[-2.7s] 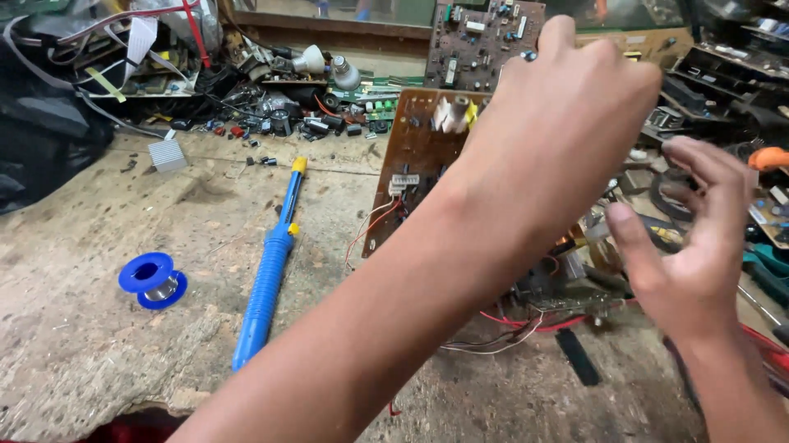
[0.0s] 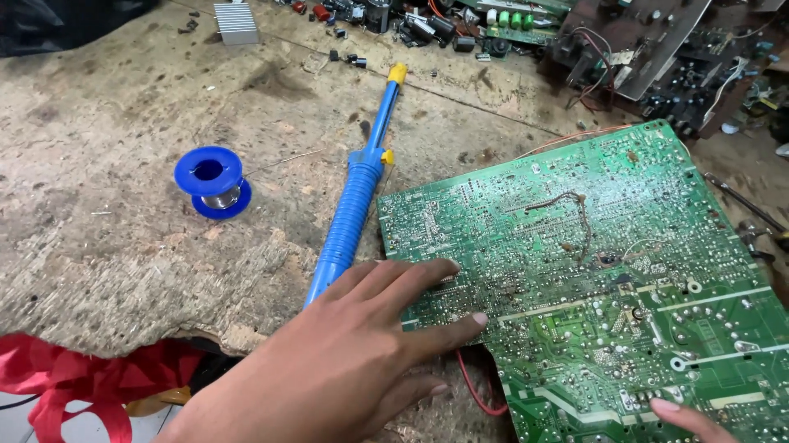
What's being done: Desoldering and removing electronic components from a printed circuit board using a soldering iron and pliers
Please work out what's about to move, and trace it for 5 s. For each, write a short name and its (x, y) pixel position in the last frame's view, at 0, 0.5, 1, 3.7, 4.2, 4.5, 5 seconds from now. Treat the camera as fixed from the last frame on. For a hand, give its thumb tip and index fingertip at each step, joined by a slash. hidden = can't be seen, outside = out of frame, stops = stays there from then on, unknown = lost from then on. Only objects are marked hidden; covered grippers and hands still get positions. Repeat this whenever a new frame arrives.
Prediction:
green circuit board: (586, 283) (583, 289) (600, 286) outside outside outside (725, 313)
left hand: (438, 384)/(482, 321) (458, 390)/(482, 325) (462, 294)/(379, 185) (671, 337)/(654, 25) (684, 339)/(641, 44) (724, 344)/(641, 44) (722, 354)/(633, 52)

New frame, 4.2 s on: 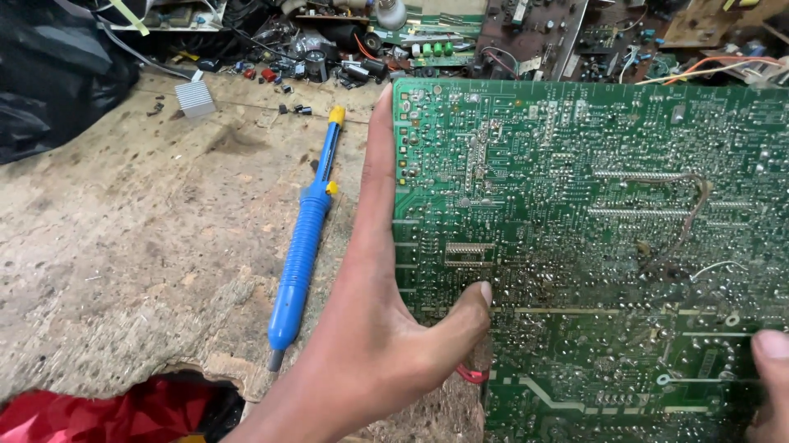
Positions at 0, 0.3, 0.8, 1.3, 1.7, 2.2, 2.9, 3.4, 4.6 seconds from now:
green circuit board: (604, 258) (603, 260) (598, 269) (596, 270) (596, 270) (600, 277) (578, 281) (535, 259) (509, 274)
left hand: (479, 287)/(378, 99) (496, 285)/(378, 99) (501, 293)/(372, 105) (493, 294)/(369, 105) (494, 295)/(366, 105) (510, 302)/(357, 111) (501, 299)/(329, 141) (440, 244)/(310, 169) (399, 426)/(339, 404)

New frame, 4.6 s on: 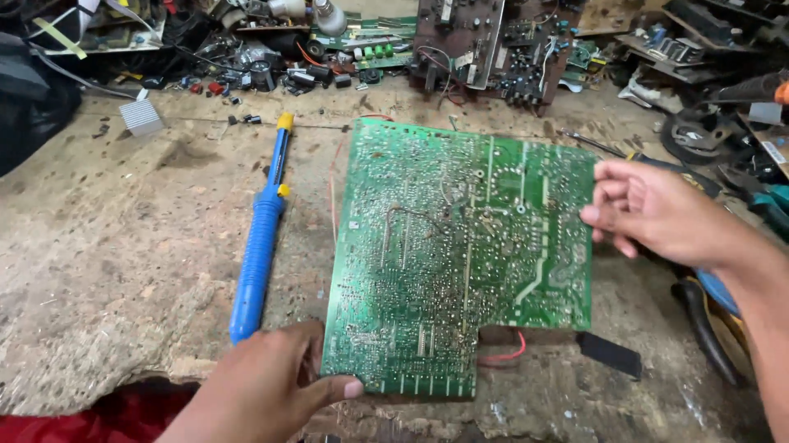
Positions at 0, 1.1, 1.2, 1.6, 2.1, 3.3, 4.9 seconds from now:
green circuit board: (450, 246) (483, 215) (474, 212) (463, 199) (467, 200) (449, 211) (433, 184)
flat metal file: hidden (725, 232) (725, 232) (725, 232) (725, 232) (725, 232) (788, 198)
blue-handled brush: (715, 289) (692, 233) (694, 237) (694, 237) (676, 241) (701, 240) (723, 244)
red-handled pliers: hidden hidden (764, 253) (769, 264) outside stops
left hand: (364, 396)/(304, 383) (512, 320)/(495, 256) (498, 307)/(490, 263) (479, 272)/(476, 273) (484, 269)/(481, 274) (446, 266)/(438, 259) (419, 258)/(409, 254)
right hand: (582, 215)/(589, 194) (686, 253)/(684, 228) (715, 252)/(709, 230) (782, 279)/(775, 263) (676, 282)/(704, 271) (739, 268)/(738, 229) (722, 244)/(713, 252)

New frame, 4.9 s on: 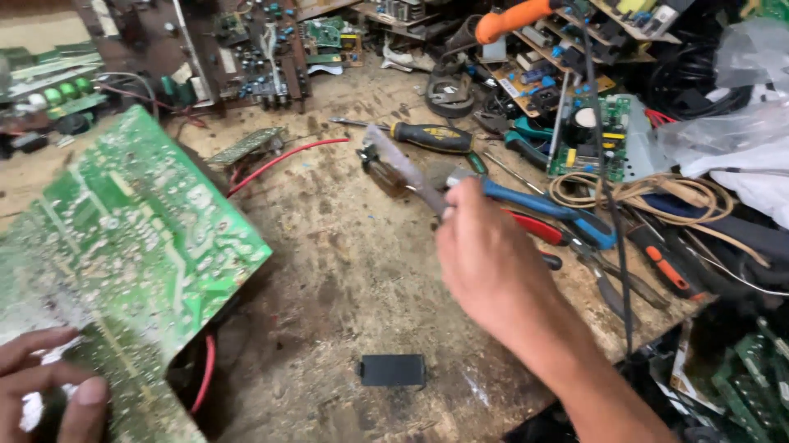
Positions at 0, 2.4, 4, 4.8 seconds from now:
green circuit board: (92, 271) outside (27, 383) (27, 380)
flat metal file: (417, 180) (368, 368) (314, 393) (370, 376)
left hand: (95, 381)/(85, 378) outside outside outside
right hand: (447, 217)/(447, 226) (441, 422)/(437, 372) (371, 428)/(391, 411) unknown

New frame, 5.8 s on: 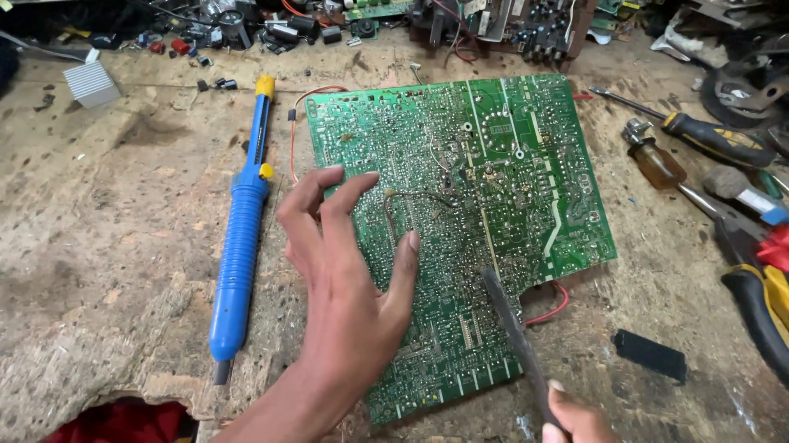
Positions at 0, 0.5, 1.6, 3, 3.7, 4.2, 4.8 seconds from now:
green circuit board: (456, 228) (456, 232) (447, 246) (452, 231) (458, 227) (453, 218) (453, 228)
flat metal file: (518, 342) (507, 335) (500, 341) (495, 309) (502, 314) (498, 296) (577, 295)
left hand: (411, 237)/(376, 182) (410, 242)/(374, 186) (402, 253)/(368, 192) (403, 246)/(375, 189) (408, 241)/(380, 184) (405, 240)/(376, 188) (383, 231)/(357, 178)
right hand: (543, 397)/(549, 389) (521, 386)/(518, 358) (515, 418)/(509, 391) (513, 398)/(508, 373) (514, 395)/(512, 374) (514, 372)/(508, 356) (581, 378)/(571, 350)

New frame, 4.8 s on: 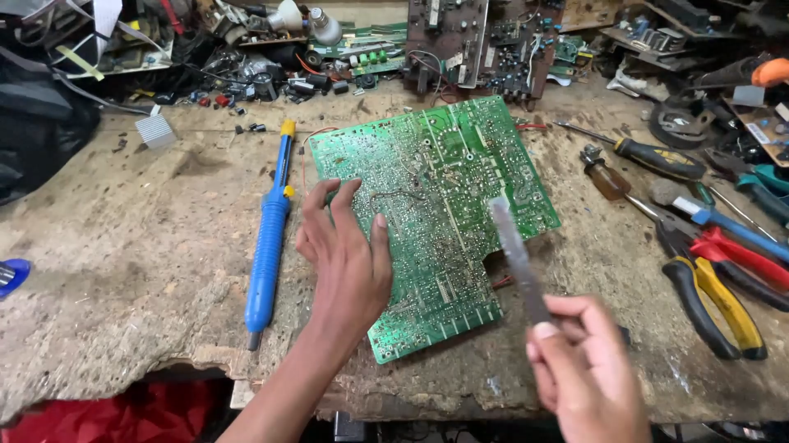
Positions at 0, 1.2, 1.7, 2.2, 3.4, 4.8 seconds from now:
green circuit board: (429, 219) (412, 211) (416, 210) (534, 148) (467, 215) (488, 236)
flat metal file: (520, 265) hidden hidden hidden (742, 271) (742, 271)
left hand: (378, 222)/(360, 186) (367, 221)/(344, 196) (342, 215)/(306, 186) (367, 13)/outside unknown
right hand: (531, 331)/(526, 314) (520, 167)/(544, 157) (509, 181)/(516, 170) (632, 142)/(596, 141) (601, 164)/(542, 153) (614, 281)/(613, 249)

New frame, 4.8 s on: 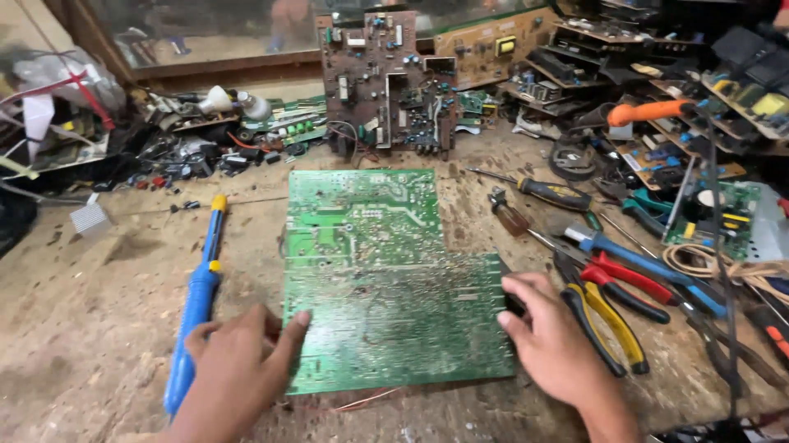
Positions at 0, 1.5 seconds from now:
green circuit board: (385, 285) (406, 261)
left hand: (307, 316)/(278, 344) (384, 298)/(339, 242)

